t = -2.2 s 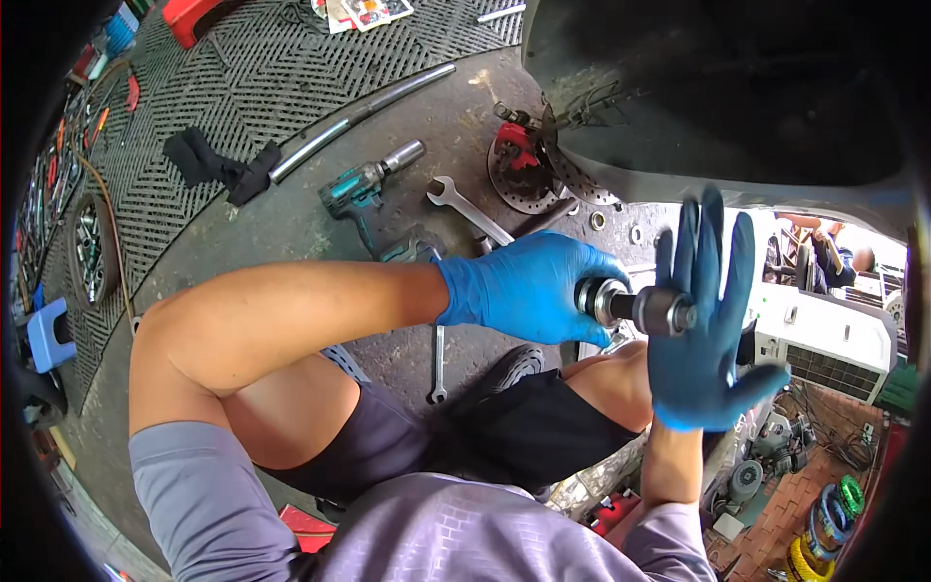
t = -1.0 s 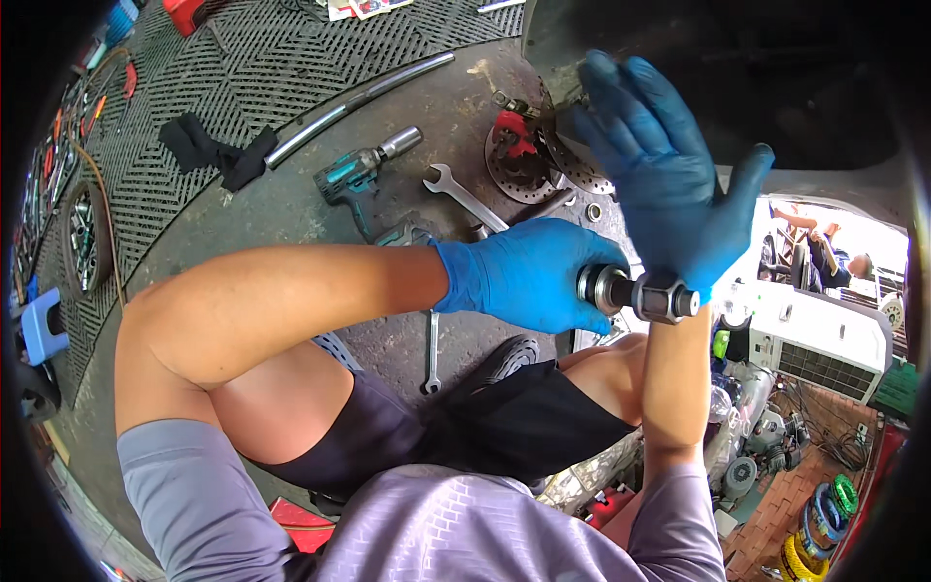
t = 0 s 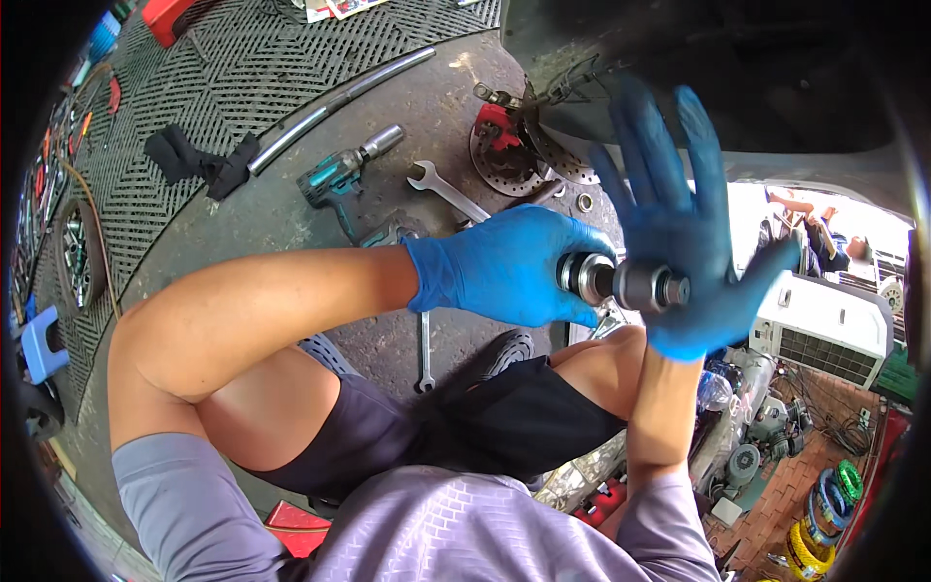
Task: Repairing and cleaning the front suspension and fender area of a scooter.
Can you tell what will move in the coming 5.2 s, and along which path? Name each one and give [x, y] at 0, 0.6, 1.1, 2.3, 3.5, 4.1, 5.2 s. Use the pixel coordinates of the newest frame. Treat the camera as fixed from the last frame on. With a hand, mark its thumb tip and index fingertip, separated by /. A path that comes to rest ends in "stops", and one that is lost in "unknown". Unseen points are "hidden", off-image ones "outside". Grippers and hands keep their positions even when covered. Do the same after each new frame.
threaded steel bearing press tool with nut: [605, 279] [603, 286] [607, 281] [602, 289] [601, 295] [605, 296] [599, 305]
left hand: [584, 319]/[605, 271] [590, 319]/[601, 281] [583, 322]/[602, 277] [581, 327]/[602, 288] [579, 329]/[603, 294] [573, 333]/[597, 299] [573, 340]/[599, 296]
right hand: [802, 232]/[678, 100] [792, 188]/[661, 76] [776, 372]/[721, 267] [814, 286]/[723, 133] [809, 288]/[732, 169] [805, 370]/[738, 238] [612, 355]/[670, 237]

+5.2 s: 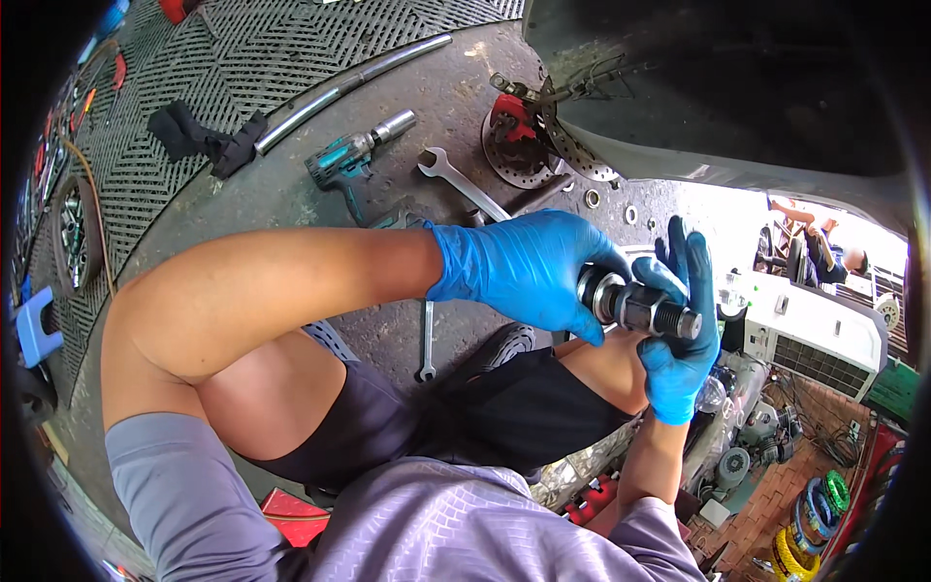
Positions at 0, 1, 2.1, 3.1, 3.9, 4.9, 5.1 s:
threaded steel bearing press tool with nut: [614, 300] [612, 310] [619, 308] [634, 317] [613, 301] [599, 282] [617, 292]
left hand: [587, 334]/[612, 291] [587, 345]/[606, 305] [592, 346]/[611, 304] [604, 348]/[618, 307] [606, 339]/[622, 298] [605, 325]/[614, 277] [604, 330]/[622, 278]
right hand: [629, 350]/[685, 238] [617, 355]/[645, 299] [634, 346]/[658, 283] [658, 355]/[671, 314] [668, 324]/[686, 300] [648, 312]/[661, 292] [653, 332]/[676, 303]

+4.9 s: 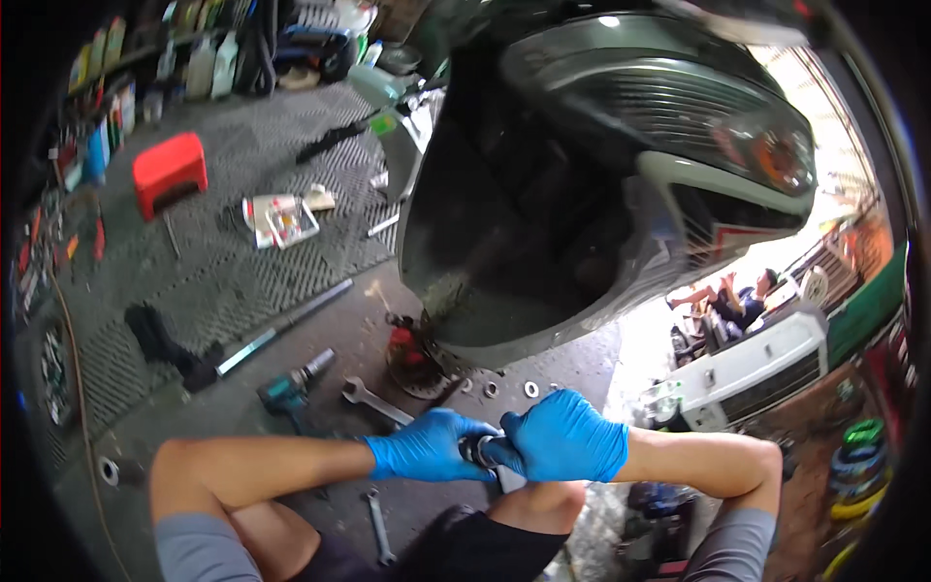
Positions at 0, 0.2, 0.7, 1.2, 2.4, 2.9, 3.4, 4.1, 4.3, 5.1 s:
threaded steel bearing press tool with nut: [480, 450] [491, 451] [493, 452] [496, 455] [478, 471] [484, 519] [267, 452] [194, 426] [191, 421] [182, 426]
left hand: [496, 477]/[496, 444] [497, 479]/[502, 443] [497, 482]/[503, 445] [498, 483]/[504, 447] [464, 496]/[472, 469] [447, 539]/[446, 533] [260, 460]/[263, 455] [189, 418]/[188, 416] [189, 397]/[188, 392] [218, 340]/[219, 334]
right hand: [518, 457]/[524, 440] [517, 466]/[528, 443] [507, 466]/[514, 439] [507, 468]/[518, 446] [524, 485]/[530, 467] [536, 523]/[538, 499] [452, 485]/[452, 469] [454, 472]/[447, 458] [453, 470]/[448, 457] [458, 458]/[456, 447]

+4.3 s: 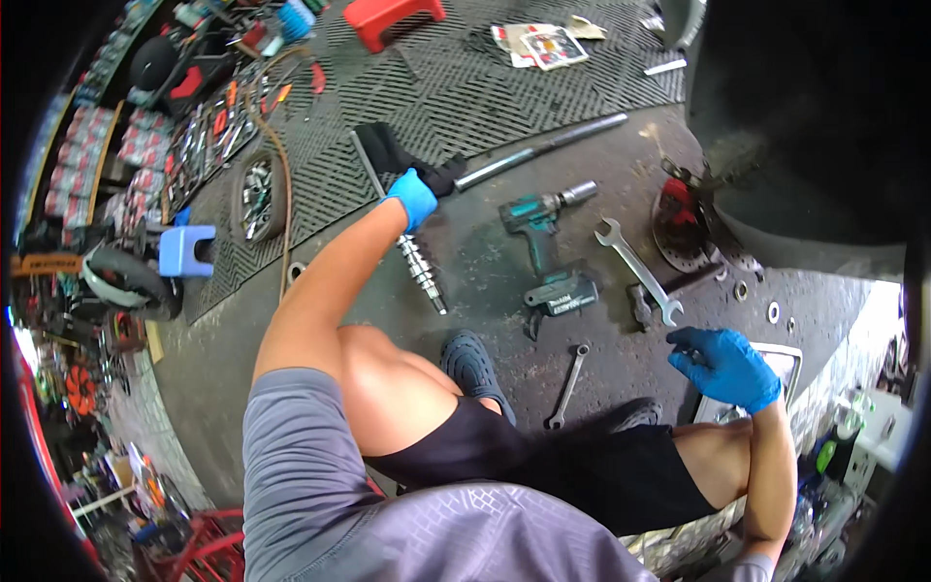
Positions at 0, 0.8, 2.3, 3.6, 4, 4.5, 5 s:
black cloth rag: [404, 160] [394, 157] [719, 246] [758, 102] [863, 122] hidden [825, 133]
left hand: [410, 215]/[410, 211] [452, 161]/[454, 155] [695, 244]/[704, 240] [789, 112]/[789, 93] unknown
right hand: [675, 362]/[676, 344] [685, 350]/[688, 335] [773, 232]/[769, 211] [819, 321]/[803, 314] [807, 332]/[791, 327] [810, 328]/[795, 320] [808, 333]/[792, 328]

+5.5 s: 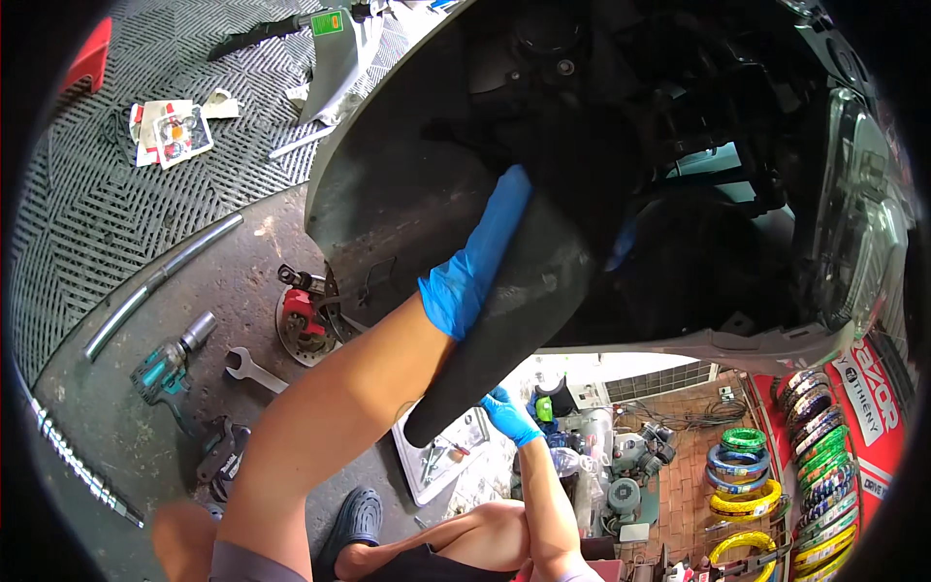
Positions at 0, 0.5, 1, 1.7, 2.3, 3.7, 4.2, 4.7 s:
black cloth rag: [538, 247] [522, 247] [506, 181] [574, 181] [540, 211] [427, 205] [203, 253] [162, 258]
left hand: [502, 198]/[547, 198] [511, 289]/[539, 260] [524, 210]/[527, 171] [539, 210]/[526, 213] [547, 200]/[537, 215] [421, 183]/[430, 152] [240, 207]/[230, 203] [194, 221]/[190, 200]
right hand: [473, 385]/[456, 381] [469, 389]/[451, 381] [444, 378]/[427, 373] [447, 388]/[431, 383] [450, 391]/[433, 382] [437, 396]/[419, 387] [428, 379]/[410, 372] [416, 375]/[401, 366]

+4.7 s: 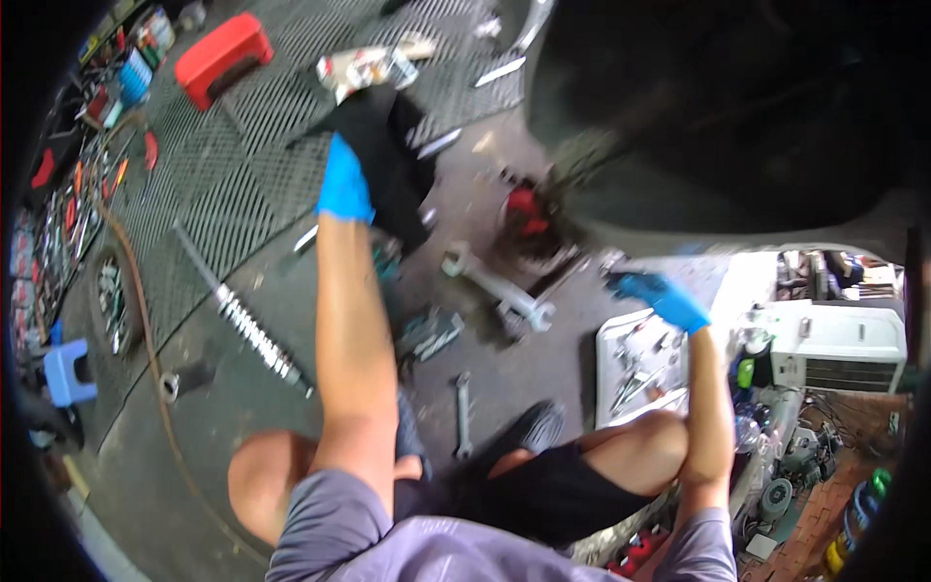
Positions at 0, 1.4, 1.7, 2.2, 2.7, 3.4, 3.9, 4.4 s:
black cloth rag: [386, 157] [557, 219] [562, 205] [568, 221] [580, 189] [673, 118] [666, 96] [624, 127]
left hand: [416, 126]/[409, 111] [562, 216]/[583, 174] [569, 191]/[577, 144] [560, 192]/[557, 147] [587, 195]/[588, 146] [710, 79]/[707, 38] [706, 94]/[695, 38] [672, 92]/[672, 52]
right hand: [633, 287]/[620, 278] [657, 230]/[647, 206] [662, 226]/[669, 181] [679, 229]/[670, 200] [687, 242]/[685, 186] [696, 282]/[687, 229] [702, 282]/[695, 231] [711, 294]/[699, 240]

